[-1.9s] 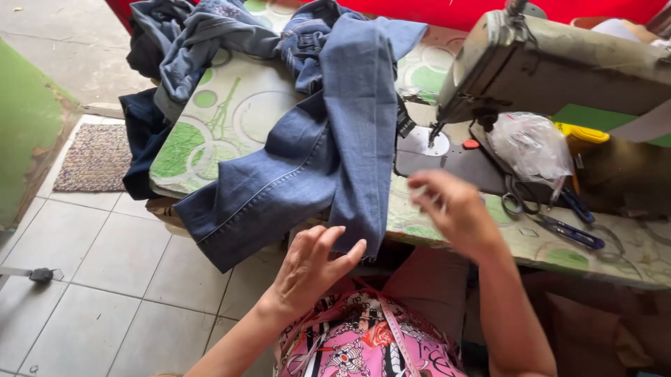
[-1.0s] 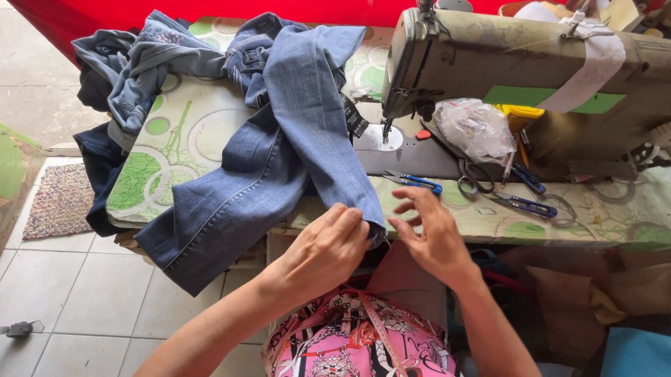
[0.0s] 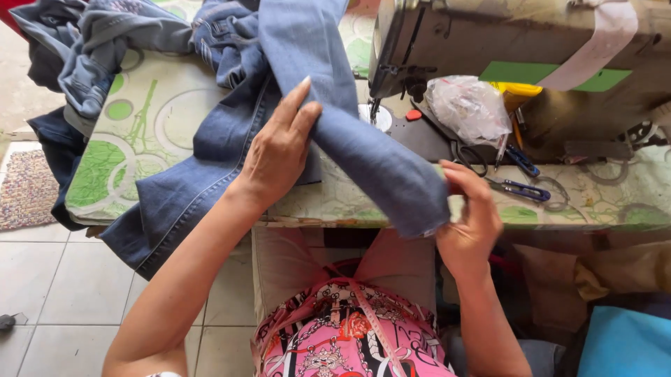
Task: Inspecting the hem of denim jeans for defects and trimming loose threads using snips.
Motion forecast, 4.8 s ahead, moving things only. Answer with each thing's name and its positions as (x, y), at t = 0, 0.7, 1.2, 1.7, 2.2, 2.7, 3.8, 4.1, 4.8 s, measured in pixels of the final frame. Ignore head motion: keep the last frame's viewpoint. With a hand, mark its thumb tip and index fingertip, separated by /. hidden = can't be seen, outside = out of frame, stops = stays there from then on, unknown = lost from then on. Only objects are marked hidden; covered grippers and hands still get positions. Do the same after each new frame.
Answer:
blue denim jeans with black label: (288, 89) (276, 95) (272, 109) (272, 115) (276, 117) (274, 114) (266, 99) (259, 80) (251, 97)
bright blue thread snips: (407, 169) (407, 169) (407, 169) (407, 169) (407, 169) (407, 169) (390, 148) (409, 136) (404, 109)
left hand: (313, 120)/(321, 103) (295, 149)/(326, 126) (300, 181)/(320, 160) (346, 193)/(338, 152) (356, 213)/(356, 209) (338, 201)/(348, 198) (351, 146)/(352, 131) (326, 120)/(310, 123) (343, 174)/(338, 151)
right hand: (435, 184)/(443, 170) (378, 203)/(386, 159) (408, 213)/(379, 203) (375, 213)/(367, 184) (399, 208)/(392, 203) (370, 222)/(357, 208) (399, 164)/(394, 153) (419, 155)/(411, 143) (374, 154)/(365, 145)

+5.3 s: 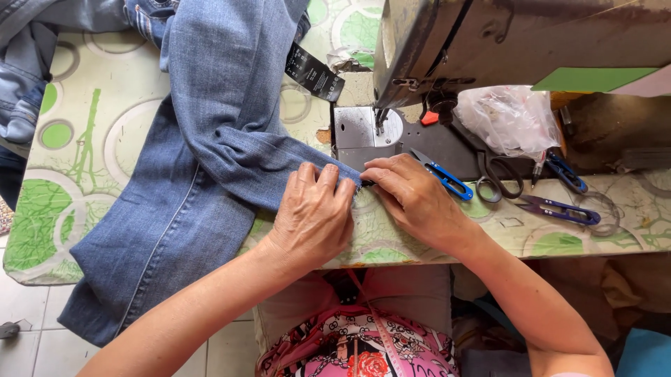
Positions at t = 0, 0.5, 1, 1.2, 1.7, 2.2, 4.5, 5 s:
blue denim jeans with black label: (215, 126) (212, 121) (211, 123) (209, 125) (214, 118) (214, 107) (222, 88) (221, 84)
left hand: (346, 212)/(340, 199) (325, 184)/(317, 184) (338, 189)/(337, 181) (328, 171)/(333, 162) (363, 145)/(362, 149) (366, 155)/(359, 141) (373, 138)/(379, 129) (368, 137)/(378, 127)
right hand: (374, 184)/(363, 176) (373, 197)/(362, 199) (353, 212)/(344, 206) (352, 212)/(344, 205) (359, 206)/(359, 202) (382, 161)/(371, 160) unknown

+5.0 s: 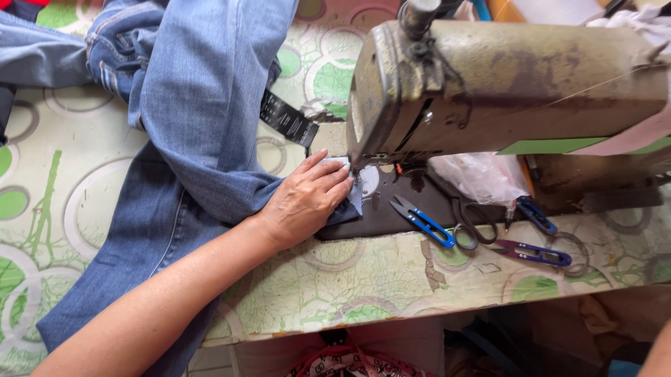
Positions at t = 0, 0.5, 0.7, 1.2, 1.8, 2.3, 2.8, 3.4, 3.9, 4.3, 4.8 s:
blue denim jeans with black label: (191, 147) (195, 139) (194, 142) (188, 143) (194, 141) (196, 142) (198, 135) (197, 144) (199, 144) (200, 138) (201, 135)
left hand: (343, 190)/(352, 180) (348, 204)/(347, 201) (353, 210)/(351, 210) (350, 222)/(348, 202) (348, 202)/(348, 192) (349, 181)/(344, 174) (333, 183)/(322, 184) (301, 212)/(316, 194) (350, 228)/(350, 202) (337, 207)/(340, 204) (341, 203)/(348, 196)

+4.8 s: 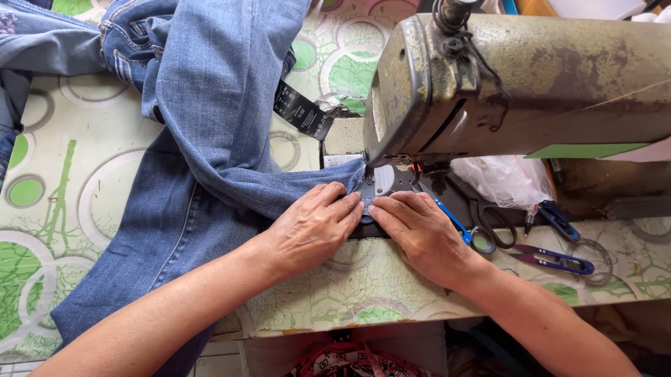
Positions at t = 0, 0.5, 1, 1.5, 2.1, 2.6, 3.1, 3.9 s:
left hand: (354, 214)/(361, 207) (355, 203)/(364, 191) (358, 196)/(361, 181) (323, 179)/(319, 177) (333, 242)/(333, 225) (372, 250)/(373, 217) (373, 251)/(361, 221) (363, 230)/(366, 207)
right hand: (391, 216)/(375, 213) (398, 211)/(378, 199) (401, 208)/(375, 193) (381, 213)/(371, 191) (369, 243)/(381, 244) (380, 245)/(369, 239) (383, 239)/(374, 232) (384, 235)/(374, 226)

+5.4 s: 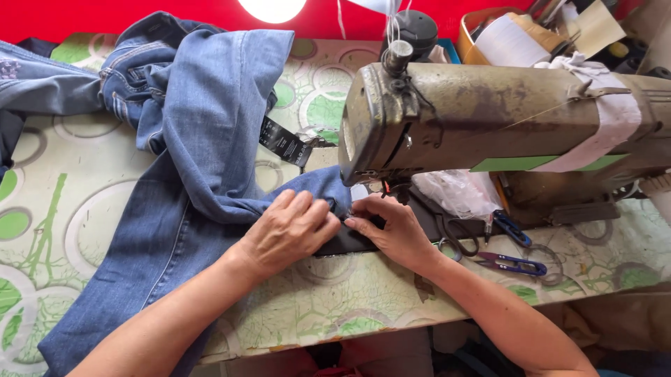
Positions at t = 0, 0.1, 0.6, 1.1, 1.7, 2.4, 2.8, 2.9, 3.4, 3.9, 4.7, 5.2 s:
left hand: (328, 215)/(323, 221) (333, 221)/(327, 229) (309, 233)/(311, 231) (342, 234)/(345, 223) (337, 228)/(340, 226) (337, 209)/(332, 210) (343, 220)/(338, 226) (344, 218)/(343, 220) (343, 221)/(344, 220) (351, 213)/(349, 216) (343, 221)/(344, 216) (344, 212)/(343, 207)
right hand: (347, 221)/(352, 206) (346, 223)/(351, 208) (347, 239)/(347, 238) (355, 235)/(350, 235) (362, 238)/(353, 230) (364, 222)/(349, 211) (373, 217)/(351, 210) (370, 220)/(349, 214) (373, 220)/(352, 214) (362, 221)/(353, 213) (368, 219)/(353, 219) (372, 218)/(355, 207)

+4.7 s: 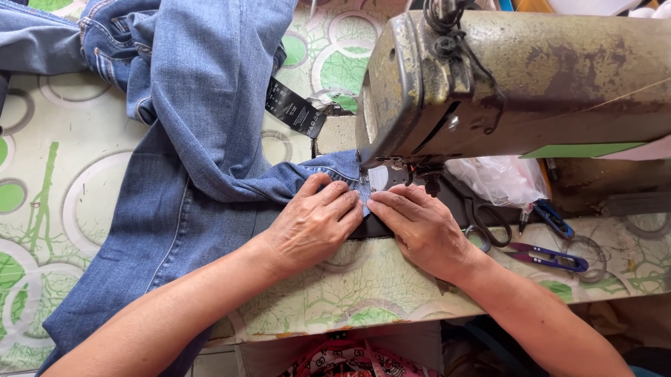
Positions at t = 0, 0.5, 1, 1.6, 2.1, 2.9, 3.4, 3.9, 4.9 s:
blue denim jeans with black label: (202, 136) (201, 134) (203, 135) (199, 138) (198, 139) (203, 139) (202, 139) (196, 161) (186, 172)
bright blue thread snips: hidden hidden hidden hidden hidden hidden (457, 232) (436, 210) hidden
left hand: (358, 211)/(359, 204) (359, 201)/(359, 193) (356, 187)/(357, 183) (356, 178)/(355, 173) (354, 173)/(349, 169) (348, 168)/(343, 172) (344, 181)/(339, 180) (293, 274)/(288, 286) (327, 281)/(320, 282)
right hand: (387, 209)/(370, 208) (391, 206)/(373, 194) (393, 201)/(375, 183) (400, 198)/(383, 177) (403, 193)/(389, 169) (387, 204)/(381, 175) (377, 256)/(355, 247) (434, 247)/(436, 222) (335, 270)/(335, 256)

